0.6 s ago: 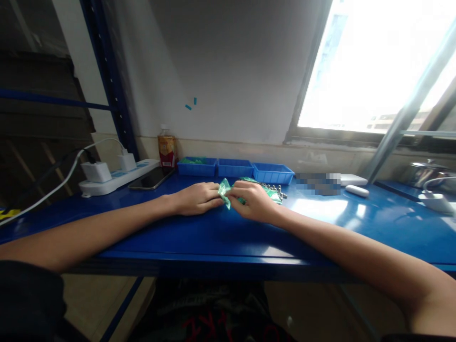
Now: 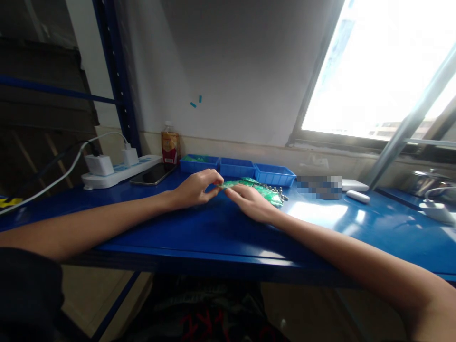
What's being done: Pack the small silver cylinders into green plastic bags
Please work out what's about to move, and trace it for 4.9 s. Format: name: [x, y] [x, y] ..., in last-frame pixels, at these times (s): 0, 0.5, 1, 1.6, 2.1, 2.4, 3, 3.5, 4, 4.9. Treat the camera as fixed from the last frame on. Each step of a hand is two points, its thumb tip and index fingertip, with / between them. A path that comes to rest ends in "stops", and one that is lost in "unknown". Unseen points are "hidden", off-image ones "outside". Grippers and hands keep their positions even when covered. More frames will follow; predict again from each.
small green plastic bag: [224, 187] [228, 189] [221, 195] [227, 197] [228, 198] [225, 193] [225, 194] [224, 195] [226, 193] [223, 185]
left hand: [222, 190]/[221, 189] [223, 202]/[224, 205] [225, 176]/[216, 202] [235, 186]/[228, 201] [235, 197]/[227, 200] [233, 207]/[225, 200] [228, 209]/[225, 200] [229, 208]/[224, 199] [227, 202]/[226, 197] [223, 180]/[219, 186]
right hand: [227, 193]/[224, 199] [232, 184]/[235, 200] [226, 205]/[225, 208] [227, 211]/[228, 210] [229, 211]/[228, 210] [230, 210]/[226, 209] [234, 208]/[225, 211] [232, 209]/[226, 211] [230, 199]/[228, 206] [229, 196]/[229, 191]

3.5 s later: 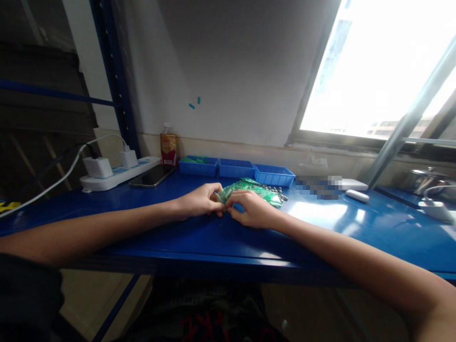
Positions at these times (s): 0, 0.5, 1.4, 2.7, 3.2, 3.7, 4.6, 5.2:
small green plastic bag: [224, 196] [225, 194] [223, 186] [227, 187] [229, 179] [229, 184] [232, 187] [225, 188]
left hand: [229, 209]/[224, 201] [227, 203]/[226, 198] [223, 181]/[219, 187] [223, 174]/[227, 197] [221, 181]/[219, 186] [225, 181]/[226, 196] [230, 190]/[229, 190] [224, 184]/[216, 191]
right hand: [232, 211]/[226, 213] [230, 200]/[228, 207] [228, 197]/[229, 192] [234, 189]/[233, 193] [229, 186]/[229, 197] [228, 192]/[226, 192] [234, 188]/[233, 196] unknown

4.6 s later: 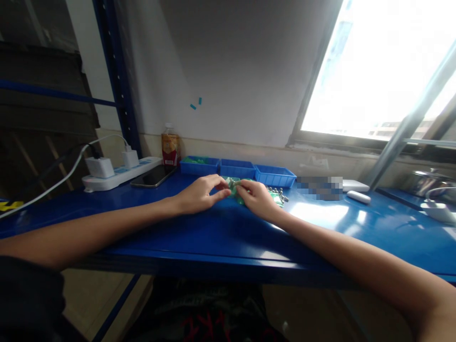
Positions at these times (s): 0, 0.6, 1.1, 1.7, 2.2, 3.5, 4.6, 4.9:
left hand: [231, 191]/[229, 191] [225, 185]/[217, 191] [226, 186]/[219, 192] [230, 191]/[231, 188] [226, 184]/[225, 180] [227, 198]/[232, 189] [225, 190]/[230, 187] [229, 204]/[237, 196]

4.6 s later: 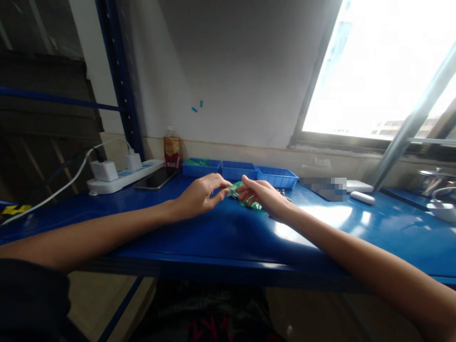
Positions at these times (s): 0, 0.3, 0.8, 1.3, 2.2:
small green plastic bag: [235, 188] [237, 191] [235, 189] [231, 198] hidden
left hand: [228, 192]/[233, 189] [231, 206]/[239, 198] [228, 190]/[228, 182] [232, 185]/[223, 202] [206, 158]/[205, 157]
right hand: [241, 177]/[235, 194] [236, 187]/[238, 199] [237, 188]/[244, 198] [246, 195]/[229, 195] [252, 188]/[246, 188]

